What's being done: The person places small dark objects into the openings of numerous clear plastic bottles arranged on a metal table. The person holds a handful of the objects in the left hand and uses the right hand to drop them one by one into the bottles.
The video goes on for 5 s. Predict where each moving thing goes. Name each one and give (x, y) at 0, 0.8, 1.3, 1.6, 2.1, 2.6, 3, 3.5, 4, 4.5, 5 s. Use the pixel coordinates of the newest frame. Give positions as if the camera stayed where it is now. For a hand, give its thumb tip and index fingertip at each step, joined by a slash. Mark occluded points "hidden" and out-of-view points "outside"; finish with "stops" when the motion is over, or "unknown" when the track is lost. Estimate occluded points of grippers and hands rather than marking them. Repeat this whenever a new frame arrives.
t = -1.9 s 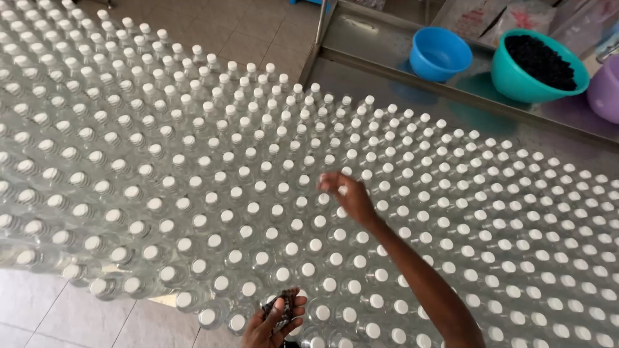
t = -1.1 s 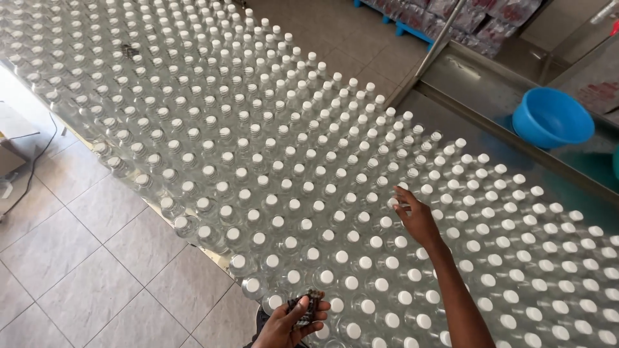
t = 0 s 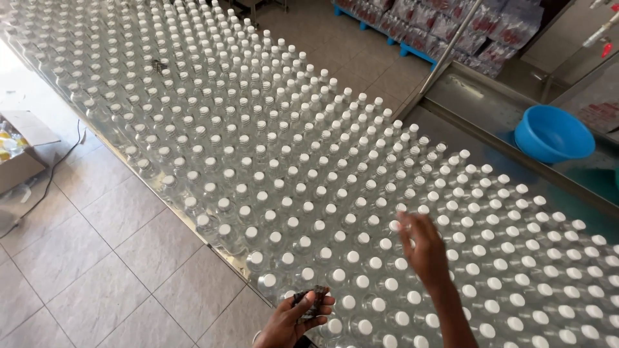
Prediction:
bunch of dark printed cap seals: (311, 301) (222, 329) outside outside outside outside outside (281, 316) (293, 308) (305, 317) (307, 322)
thin printed cap seal: hidden hidden hidden hidden hidden hidden hidden (402, 224) (407, 212) (405, 222) (401, 224)
left hand: (312, 294)/(327, 292) (211, 323)/(240, 310) outside/(165, 339) outside outside outside outside (285, 310)/(300, 308) (295, 296)/(308, 294) (305, 307)/(317, 304) (309, 310)/(319, 306)
right hand: (401, 228)/(400, 216) outside (233, 317)/(229, 281) (242, 314)/(234, 285) outside outside outside (409, 225)/(410, 220) (411, 212)/(408, 209) (408, 225)/(406, 222) (399, 229)/(398, 216)

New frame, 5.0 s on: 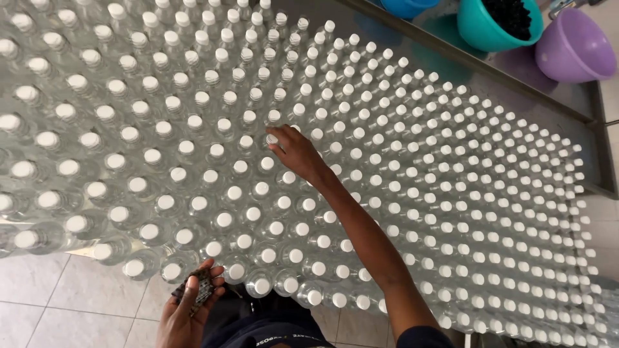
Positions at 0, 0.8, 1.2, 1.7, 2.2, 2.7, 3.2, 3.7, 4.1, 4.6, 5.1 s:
bunch of dark printed cap seals: (196, 289) (157, 311) (208, 316) (216, 301) (194, 291) (197, 282) (183, 291) (185, 286) (180, 286) (180, 285) (174, 288)
thin printed cap seal: hidden hidden hidden (224, 290) (259, 156) (265, 162) (262, 163) (261, 164) (263, 164) (262, 165) (255, 164)
left hand: (192, 279)/(208, 264) (150, 302)/(174, 279) (215, 310)/(236, 306) (224, 301)/(244, 289) (195, 285)/(212, 266) (195, 278)/(212, 259) (180, 284)/(201, 265) (181, 279)/(202, 260) (176, 279)/(198, 261) (174, 277)/(198, 260) (170, 280)/(193, 262)
right hand: (271, 145)/(266, 131) (279, 155)/(267, 128) (219, 324)/(209, 313) (239, 290)/(233, 280) (263, 155)/(258, 146) (267, 160)/(271, 158) (265, 161)/(265, 159) (264, 165)/(265, 166) (272, 164)/(265, 159) (257, 169)/(255, 158) (253, 165)/(249, 164)

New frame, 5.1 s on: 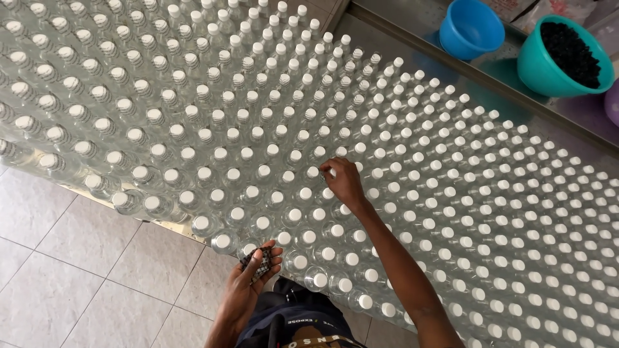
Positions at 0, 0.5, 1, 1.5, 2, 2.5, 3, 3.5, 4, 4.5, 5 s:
bunch of dark printed cap seals: (258, 262) (259, 261) (257, 262) (256, 262) (257, 265) (258, 265) (257, 266) (270, 265) (283, 275) (272, 266) (268, 268)
thin printed cap seal: (328, 171) (345, 163) (343, 162) (343, 164) (341, 167) (337, 171) stops
thin printed cap seal: hidden hidden hidden hidden hidden hidden hidden hidden (297, 264) (304, 191) (306, 193)
left hand: (258, 253)/(273, 244) (259, 253)/(273, 243) (256, 253)/(271, 244) (256, 253)/(271, 244) (256, 255)/(271, 245) (257, 255)/(272, 245) (256, 254)/(271, 246) (268, 255)/(286, 247) (287, 273)/(301, 274) (272, 260)/(288, 252) (270, 260)/(286, 253)
right hand: (324, 172)/(322, 170) (347, 170)/(348, 162) (350, 165)/(346, 156) (348, 162)/(346, 157) (342, 166)/(341, 164) (335, 171)/(334, 169) (332, 179)/(329, 166) (322, 214)/(321, 199) (298, 272)/(298, 257) (303, 189)/(299, 181) (304, 199)/(307, 185)

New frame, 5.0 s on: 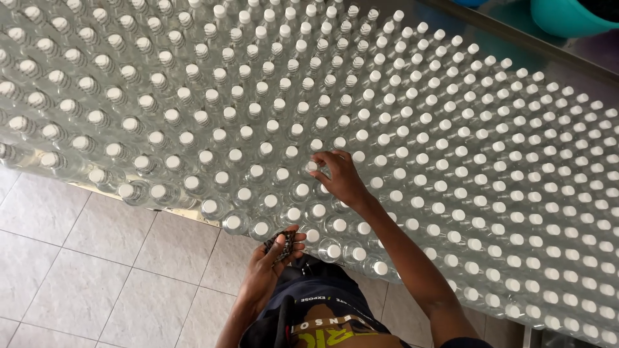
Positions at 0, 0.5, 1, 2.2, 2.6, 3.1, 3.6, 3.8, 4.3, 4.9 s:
bunch of dark printed cap seals: (280, 245) (289, 240) (306, 238) (291, 242) (288, 244) (287, 246) (285, 248) (289, 248) (285, 256) (291, 261)
thin printed cap seal: hidden hidden (319, 226) (337, 163) stops
left hand: (281, 237)/(297, 228) (289, 233)/(304, 227) (309, 232)/(324, 232) (291, 234)/(306, 227) (289, 234)/(303, 228) (287, 237)/(302, 229) (286, 238)/(301, 233) (290, 238)/(305, 235) (288, 246)/(304, 242) (300, 260)/(315, 257)
right hand: (311, 174)/(313, 159) (311, 198)/(309, 182) (322, 226)/(319, 219) (344, 165)/(337, 157) (336, 171)/(336, 159) (336, 173)/(331, 158) (353, 222)/(352, 199) (353, 235)/(350, 214) (336, 250)/(336, 231) (305, 261)/(303, 249)

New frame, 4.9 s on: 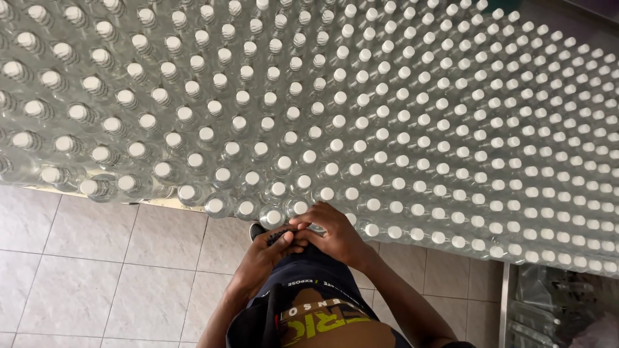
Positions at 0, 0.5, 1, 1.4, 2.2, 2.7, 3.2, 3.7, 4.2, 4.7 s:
bunch of dark printed cap seals: (281, 236) (282, 226) (273, 222) (275, 226) (276, 234) (264, 236) (257, 237) (261, 237) (263, 238) (277, 238)
thin printed cap seal: hidden (299, 204) (308, 153) stops
thin printed cap seal: hidden hidden hidden hidden (280, 215) (277, 165) (283, 163) stops
left hand: (291, 233)/(305, 228) (285, 221)/(300, 214) (269, 218)/(286, 211) (272, 220)/(289, 214) (276, 224)/(291, 221) (259, 229)/(275, 217) (252, 230)/(269, 218) (256, 229)/(272, 217) (260, 228)/(276, 219) (280, 232)/(294, 227)
right hand: (296, 234)/(292, 223) (306, 206)/(303, 193) (311, 153)/(305, 141) (309, 165)/(313, 154) (283, 219)/(278, 206) (279, 167)/(273, 151) (286, 163)/(279, 157) (287, 172)/(278, 156) (278, 228)/(271, 209) (291, 226)/(289, 217)

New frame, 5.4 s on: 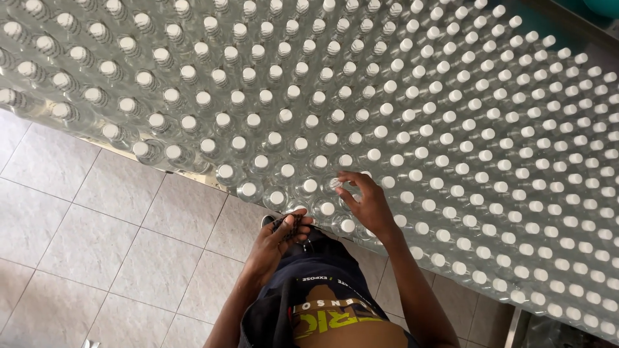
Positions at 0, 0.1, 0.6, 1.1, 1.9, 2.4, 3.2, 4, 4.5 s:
bunch of dark printed cap seals: (289, 225) (291, 226) (289, 234) (284, 241) (283, 234) (271, 235) (258, 249) (313, 266) (312, 277)
thin printed cap seal: hidden hidden hidden hidden (294, 220) (308, 184) (312, 184) hidden hidden
left hand: (290, 218)/(303, 210) (291, 218)/(305, 212) (288, 225)/(302, 218) (296, 232)/(307, 233) (292, 226)/(306, 231) (265, 226)/(282, 216) (252, 240)/(271, 228) (317, 257)/(331, 257) (316, 268)/(329, 260)
right hand: (338, 190)/(339, 181) (334, 191)/(340, 186) (331, 190)/(335, 187) (294, 244)/(293, 231) (300, 224)/(296, 213) (312, 183)/(304, 175) (311, 193)/(308, 177) (323, 256)/(318, 249) (332, 263)/(327, 254)

